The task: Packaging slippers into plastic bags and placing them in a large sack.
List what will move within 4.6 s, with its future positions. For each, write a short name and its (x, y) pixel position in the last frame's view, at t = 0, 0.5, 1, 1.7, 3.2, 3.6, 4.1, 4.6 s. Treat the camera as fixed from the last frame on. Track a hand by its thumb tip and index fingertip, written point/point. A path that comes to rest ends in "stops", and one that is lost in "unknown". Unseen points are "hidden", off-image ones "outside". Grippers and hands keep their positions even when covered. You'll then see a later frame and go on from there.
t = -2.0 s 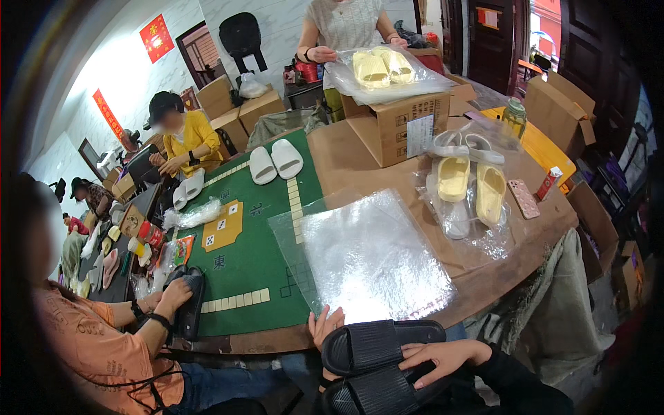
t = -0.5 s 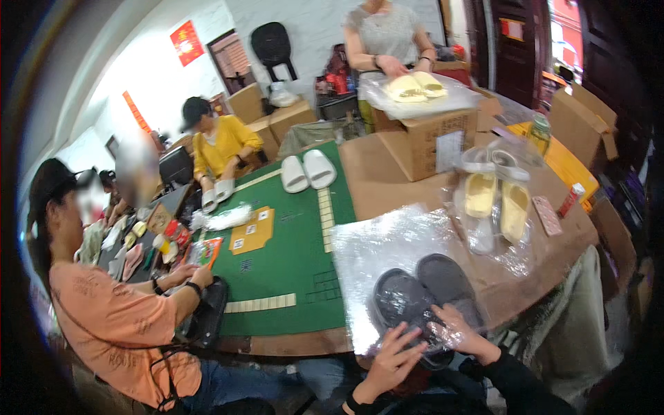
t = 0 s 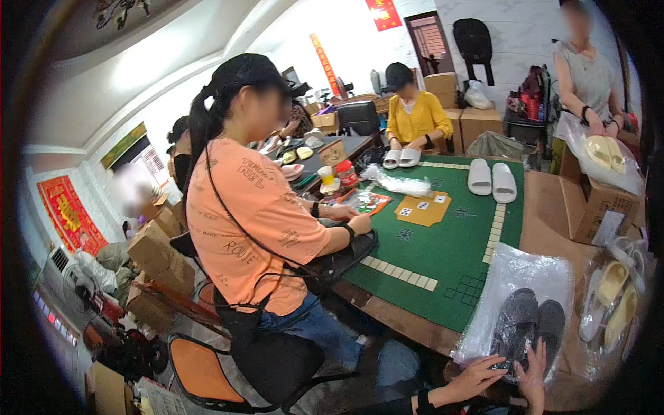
pair of black slippers: (529, 332) (526, 336) (525, 335) (527, 330) (529, 315) (547, 314) (522, 324) (611, 252)
clear plastic bag: (519, 309) (515, 313) (515, 311) (517, 310) (527, 315) (533, 313) (528, 318) (610, 253)
left hand: (496, 377)/(504, 369) (493, 371)/(506, 350) (489, 375)/(505, 351) (490, 374)/(506, 350) (477, 370)/(490, 359) (460, 362)/(471, 349) (479, 364)/(488, 347) (479, 378)/(486, 365)
right hand: (517, 369)/(531, 347) (512, 398)/(531, 380) (511, 401)/(527, 378) (533, 379)/(549, 365) (483, 380)/(498, 357) (488, 375)/(516, 347) (505, 372)/(522, 341) (615, 316)/(623, 297)

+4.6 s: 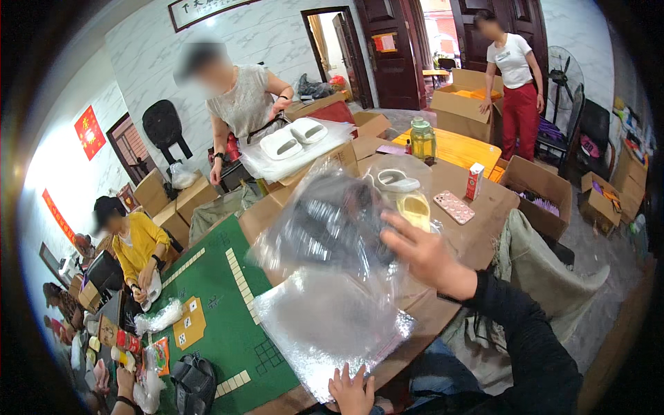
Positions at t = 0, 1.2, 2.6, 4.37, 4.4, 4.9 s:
pair of black slippers: (337, 221) (387, 184) stops
clear plastic bag: (330, 228) (384, 182) stops
pair of black slippers: (193, 384) (193, 384) (218, 367) (214, 380) (217, 377) (244, 382)
clear plastic bag: hidden (326, 323) (318, 331) (296, 337) (297, 334) (313, 343)
left hand: (368, 380)/(358, 370) (351, 380)/(343, 368) (207, 379)/(205, 372) (213, 380)/(202, 367) (211, 380)/(201, 367) (228, 381)/(227, 379)
right hand: (399, 249)/(386, 236) (386, 374)/(365, 365) (376, 386)/(361, 375) (354, 387)/(341, 374) (352, 387)/(341, 374) (342, 389)/(324, 376)

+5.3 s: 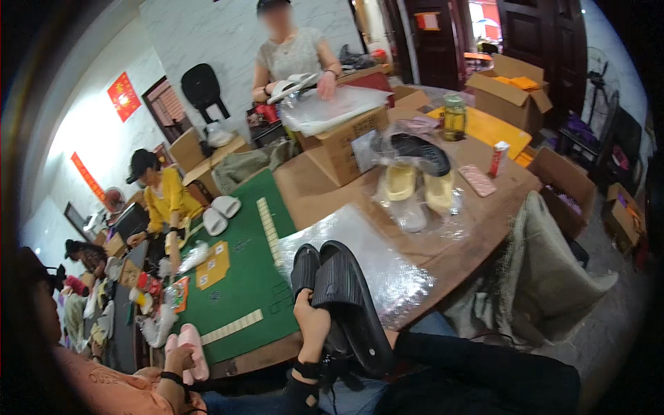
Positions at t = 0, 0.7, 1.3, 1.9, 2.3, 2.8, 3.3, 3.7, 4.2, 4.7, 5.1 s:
pair of black slippers: (337, 301) (343, 284) (344, 285) (338, 284) (338, 281) (343, 285) (345, 283) (372, 277) (372, 283) (373, 334) (377, 352)
clear plastic bag: (358, 265) (358, 265) (328, 270) (316, 274) (316, 273) (301, 281) (305, 286) (292, 280) (294, 269) (313, 266) (318, 255)
left hand: (317, 305)/(314, 294) (355, 323)/(343, 307) (385, 353)/(376, 336) (392, 344)/(374, 322) (399, 319)/(392, 306) (383, 336)/(374, 325) (381, 345)/(370, 329) (366, 342)/(353, 330) (355, 335)/(341, 327) (350, 334)/(342, 324) (337, 323)/(326, 311)
right hand: (352, 327)/(348, 314) (376, 337)/(374, 325) (333, 306)/(328, 292) (315, 289)/(315, 278) (312, 287)/(311, 280) (341, 305)/(338, 293) (344, 290)/(340, 270) (368, 281)/(362, 265) (367, 297)/(362, 282) (404, 352)/(389, 339) (403, 359)/(385, 349)

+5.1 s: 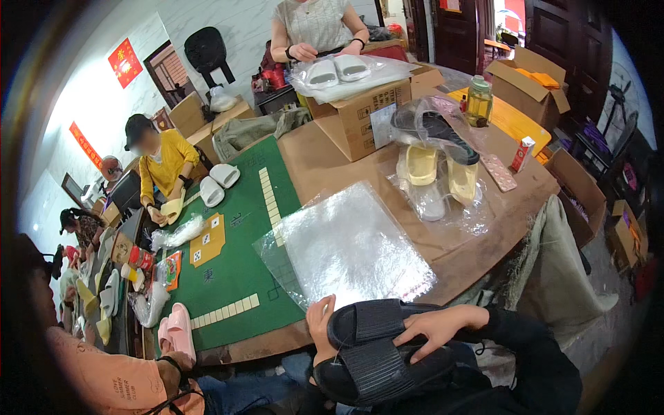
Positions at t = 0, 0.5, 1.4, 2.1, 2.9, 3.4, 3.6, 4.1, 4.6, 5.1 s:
pair of black slippers: (386, 351) (404, 298) (372, 282) (371, 277) (360, 273) (357, 271) (357, 270) (353, 272) (359, 265) (355, 261)
clear plastic bag: (340, 249) (325, 250) (362, 271) (363, 275) (357, 270) (355, 271) (355, 271) (353, 272) (356, 265) (355, 261)
left hand: (342, 312)/(331, 298) (346, 326)/(341, 300) (389, 354)/(398, 328) (313, 354)/(309, 335) (378, 337)/(359, 305) (340, 327)/(331, 311) (343, 330)/(342, 319) (352, 329)/(357, 318) (349, 332)/(355, 323) (342, 330)/(313, 315)
right hand: (414, 361)/(394, 347) (417, 319)/(409, 299) (373, 299)/(373, 275) (427, 317)/(399, 288) (411, 316)/(399, 289) (406, 308)/(406, 292) (408, 301)/(406, 290) (365, 309)/(346, 274) (382, 337)/(359, 308) (366, 325)/(357, 300)

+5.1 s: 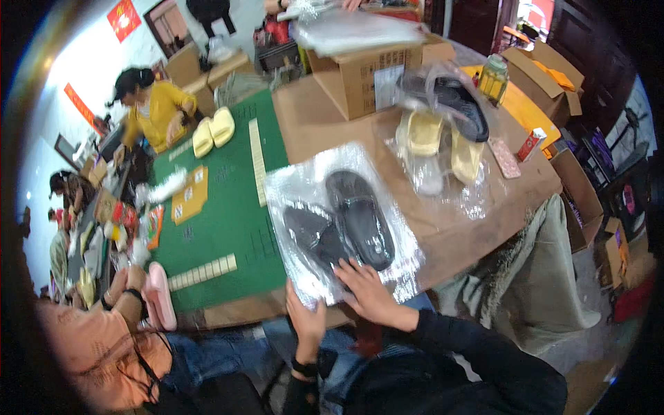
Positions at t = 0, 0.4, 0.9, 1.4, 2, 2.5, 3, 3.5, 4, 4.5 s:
pair of black slippers: (340, 226) (341, 235) (342, 236) (378, 191) (339, 239) (336, 230) (336, 213) (350, 233) (363, 233) (359, 231)
clear plastic bag: (340, 226) (342, 233) (342, 239) (388, 197) (339, 243) (336, 230) (335, 217) (347, 231) (359, 231) (356, 230)
left hand: (320, 299)/(290, 280) (321, 283)/(314, 279) (308, 280)/(307, 275) (296, 294)/(298, 286) (310, 284)/(291, 267) (311, 288)/(308, 275) (314, 296)/(320, 294) (296, 293)/(293, 283) (313, 298)/(297, 281) (330, 292)/(319, 269)
right hand: (345, 297)/(338, 269) (350, 294)/(342, 265) (377, 296)/(362, 264) (432, 245)/(444, 209) (357, 300)/(338, 277) (360, 292)/(348, 268) (357, 281)/(352, 252) (354, 298)/(349, 269) (396, 288)/(403, 258) (356, 317)/(335, 269)

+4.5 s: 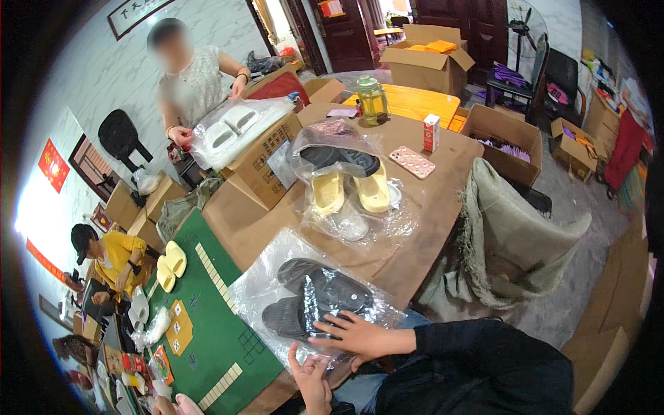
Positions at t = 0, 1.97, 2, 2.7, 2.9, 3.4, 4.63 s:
pair of black slippers: (316, 301) (522, 269) (517, 268) (315, 288) (306, 291) (291, 298) (303, 277)
clear plastic bag: (314, 301) (520, 267) (513, 267) (321, 296) (306, 296) (293, 303) (303, 281)
pair of pink slippers: (187, 406) (187, 406) (187, 406) (187, 406) (187, 406) (187, 406) (281, 382)
left hand: (321, 358)/(304, 344) (360, 351)/(349, 333) (358, 351)/(347, 334) (354, 353)/(344, 339) (356, 354)/(345, 340) (254, 377)/(244, 370) (276, 368)/(273, 371)
right hand: (356, 365)/(313, 339) (549, 269)/(547, 253) (547, 268)/(544, 252) (378, 314)/(359, 292) (324, 328)/(308, 305) (349, 322)/(342, 307) (329, 311)/(304, 289)

